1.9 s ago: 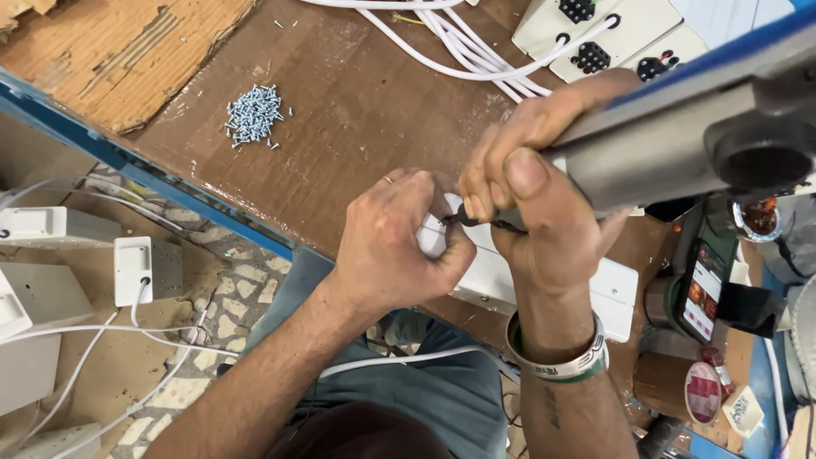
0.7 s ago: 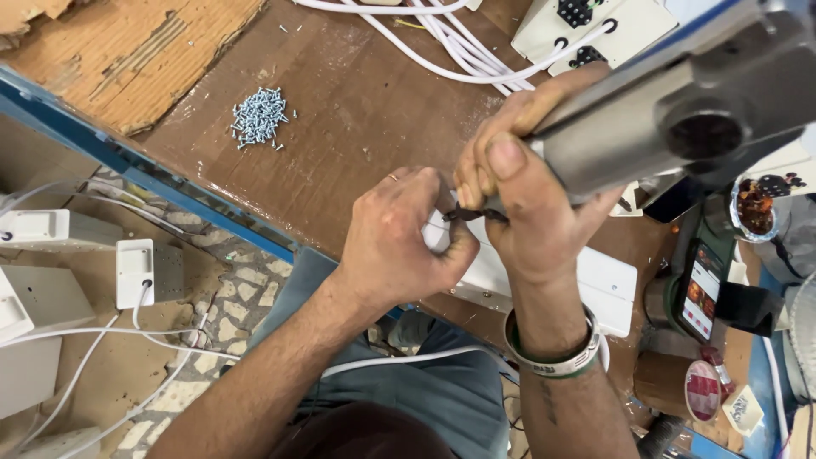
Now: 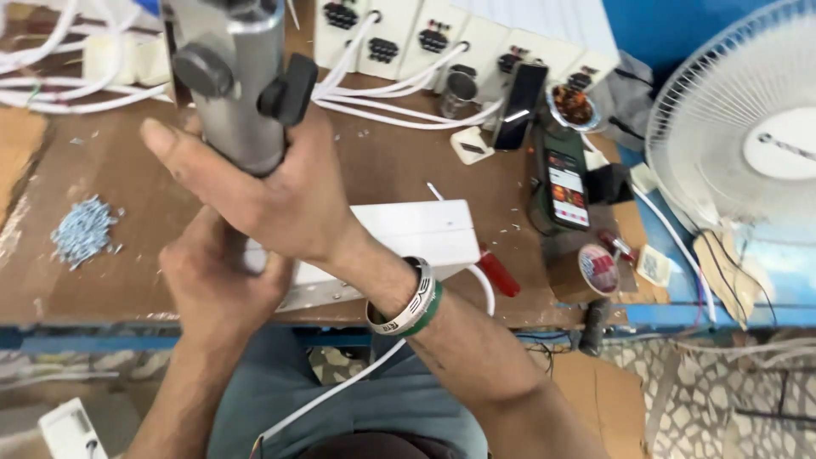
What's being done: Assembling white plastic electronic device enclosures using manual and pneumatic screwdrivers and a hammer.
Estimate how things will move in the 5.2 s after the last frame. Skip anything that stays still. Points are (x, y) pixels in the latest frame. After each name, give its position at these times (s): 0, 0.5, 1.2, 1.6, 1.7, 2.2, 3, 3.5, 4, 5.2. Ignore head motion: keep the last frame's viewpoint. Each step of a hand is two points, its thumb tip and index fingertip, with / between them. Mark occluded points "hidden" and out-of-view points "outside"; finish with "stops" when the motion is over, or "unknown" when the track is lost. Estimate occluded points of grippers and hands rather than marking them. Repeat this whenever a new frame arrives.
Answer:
white box enclosure with cable: (367, 242) (339, 261) (305, 265) (309, 263) (307, 263) (326, 259) (369, 337) (344, 243) (321, 242) (308, 239)
silver pneumatic screwdriver with blue coiled hose: (236, 83) (385, 144) (384, 185) stops
red-headed hammer with black grip: (603, 293) (603, 293) (603, 293) (603, 293) (603, 293) (603, 293) (603, 293) (603, 293) (603, 293) (663, 285)
left hand: (289, 234)/(262, 210) (265, 233)/(243, 235) (243, 247)/(217, 253) (243, 249)/(219, 249) (245, 245)/(219, 247) (251, 233)/(227, 236) (258, 341)/(281, 337) (274, 280)/(250, 201) (356, 270)/(310, 154) (386, 274)/(342, 190)
right hand: (169, 155)/(191, 147) (369, 165)/(386, 133) (502, 161)/(547, 136) (541, 187)/(599, 159) (541, 186)/(597, 160) (552, 182)/(582, 157) (449, 307)/(453, 317) (398, 288)/(427, 219) (390, 281)/(415, 208) (632, 310)/(627, 312)

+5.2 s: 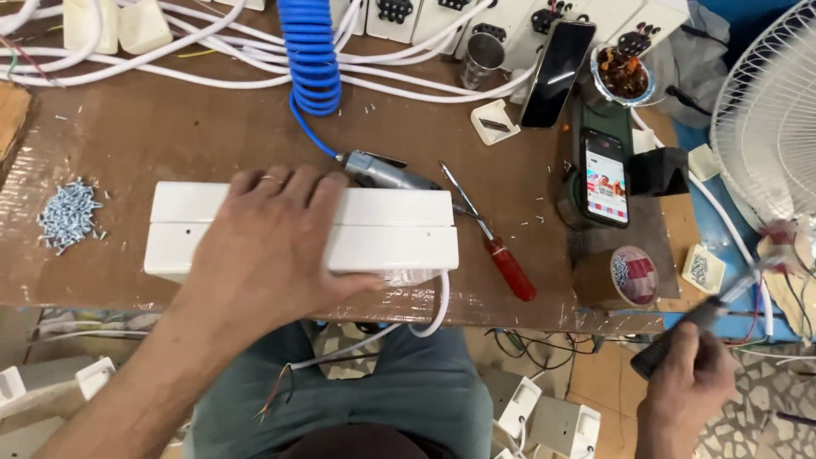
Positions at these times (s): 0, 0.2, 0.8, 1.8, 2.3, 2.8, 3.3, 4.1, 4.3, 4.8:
white box enclosure with cable: (303, 235) (283, 238) (290, 238) (291, 237) (267, 238) (304, 221) (291, 232) stops
silver pneumatic screwdriver with blue coiled hose: (389, 175) (389, 175) (389, 175) (389, 175) (389, 175) (389, 175) (389, 175) (377, 176) (437, 146) (523, 237)
red-headed hammer with black grip: (720, 303) (675, 335) (478, 305) (475, 302) (590, 305) (655, 268) (657, 281) (661, 303) stops
left hand: (375, 290)/(326, 192) (409, 287)/(362, 183) (418, 284)/(374, 191) (419, 285)/(380, 191) (412, 279)/(371, 183) (393, 267)/(355, 186) outside (49, 253)/(47, 246) (45, 261)/(39, 260) (27, 263)/(18, 256)
right hand: (676, 329)/(670, 329) (609, 322)/(611, 323) (490, 303)/(463, 336) (474, 300)/(456, 337) (569, 318)/(561, 328) (618, 298)/(644, 290) unknown

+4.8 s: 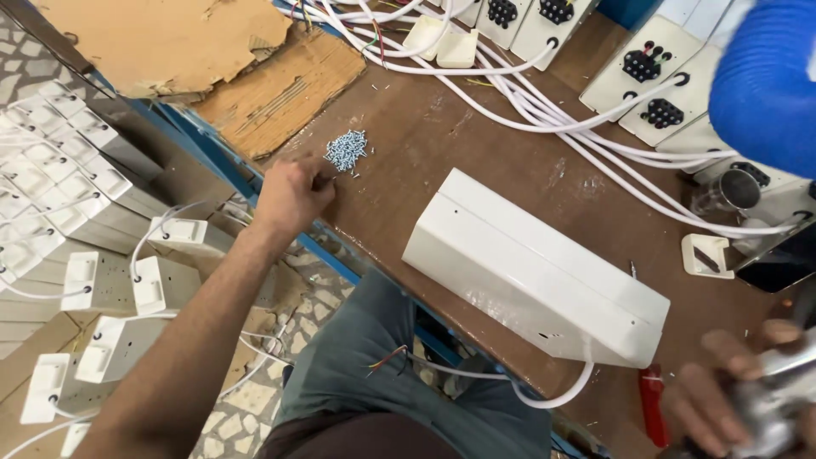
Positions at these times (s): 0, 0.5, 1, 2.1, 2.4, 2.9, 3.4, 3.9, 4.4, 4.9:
silver pneumatic screwdriver with blue coiled hose: (771, 402) (764, 392) (736, 401) (703, 403) (718, 406) (705, 401) (617, 391) (688, 410) (749, 448) (769, 452)
small silver screw: hidden (308, 165) hidden (500, 403) hidden hidden hidden hidden (488, 374) (518, 387)
left hand: (326, 186)/(325, 179) (295, 156)/(306, 151) (341, 183)/(335, 172) (482, 398)/(493, 392) (511, 442)/(524, 449) (514, 432)/(525, 435) outside/(562, 439) (515, 402)/(531, 382) (484, 374)/(507, 368) (503, 382)/(519, 380)
right hand: (809, 395)/(772, 345) (757, 415)/(732, 347) (698, 424)/(677, 351) (667, 390)/(662, 342) (671, 387)/(675, 344) (666, 379)/(666, 339) (631, 374)/(617, 327) (628, 404)/(621, 369) (728, 417)/(723, 398) (738, 414)/(730, 394)

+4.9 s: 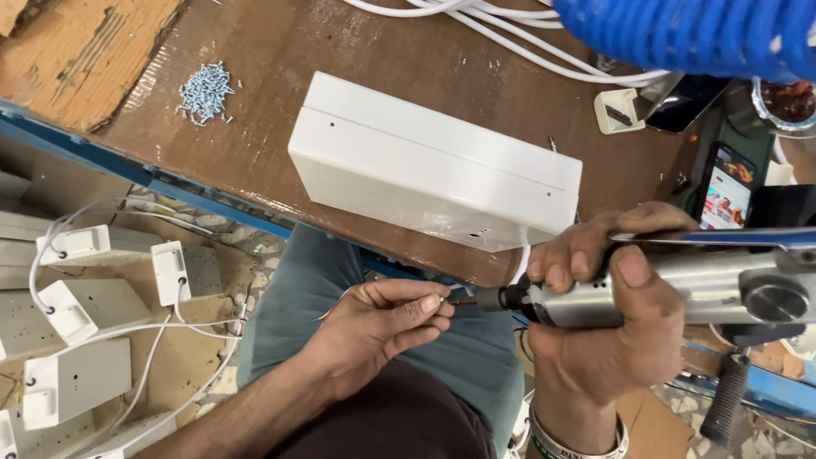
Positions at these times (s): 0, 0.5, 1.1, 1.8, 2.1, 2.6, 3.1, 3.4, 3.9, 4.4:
white box enclosure with cable: (433, 163) (433, 163) (433, 163) (416, 155) (419, 154) (418, 161) (415, 159) (414, 161) (421, 170) (421, 170)
silver pneumatic screwdriver with blue coiled hose: (663, 288) (679, 292) outside (754, 104) (750, 111) (769, 115) (766, 131) (763, 132) (764, 104) (705, 169)
small silver screw: (444, 301) (457, 298) (557, 226) hidden hidden hidden hidden hidden hidden hidden
left hand: (427, 302)/(444, 293) (440, 306)/(449, 293) (535, 242)/(542, 227) (537, 204)/(531, 191) (543, 204)/(529, 193) (544, 206)/(533, 195) (533, 205)/(532, 191) (534, 203)/(530, 192) (431, 146)/(453, 108) (264, 313)/(281, 293)
right hand: (630, 262)/(624, 243) (643, 273)/(631, 250) (808, 159)/(798, 144) (652, 100)/(651, 76) (614, 119)/(623, 93) (638, 126)/(641, 109) (645, 132)/(651, 112) (640, 125)/(647, 116) (650, 97)/(656, 76) (703, 125)/(704, 94)

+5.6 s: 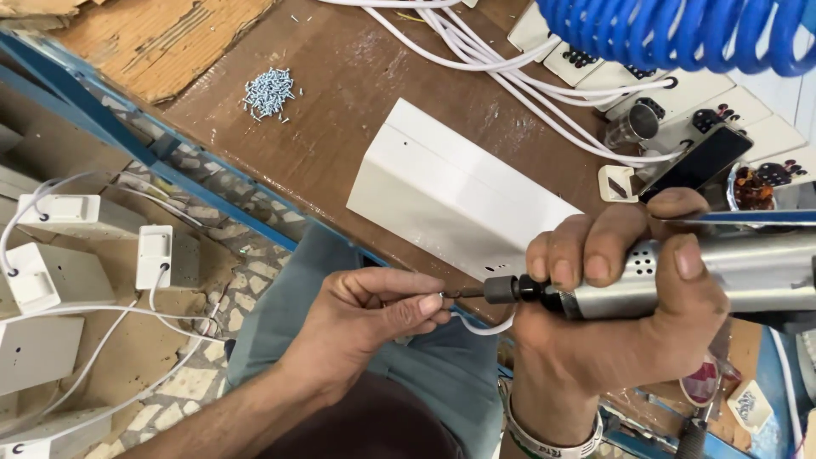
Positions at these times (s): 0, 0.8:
white box enclosure with cable: (465, 201) (492, 209)
silver pneumatic screwdriver with blue coiled hose: (676, 278) (621, 16)
small silver screw: (444, 295) (432, 136)
left hand: (424, 304)/(436, 287) (411, 154)/(419, 79)
right hand: (684, 252)/(649, 224) (544, 4)/outside

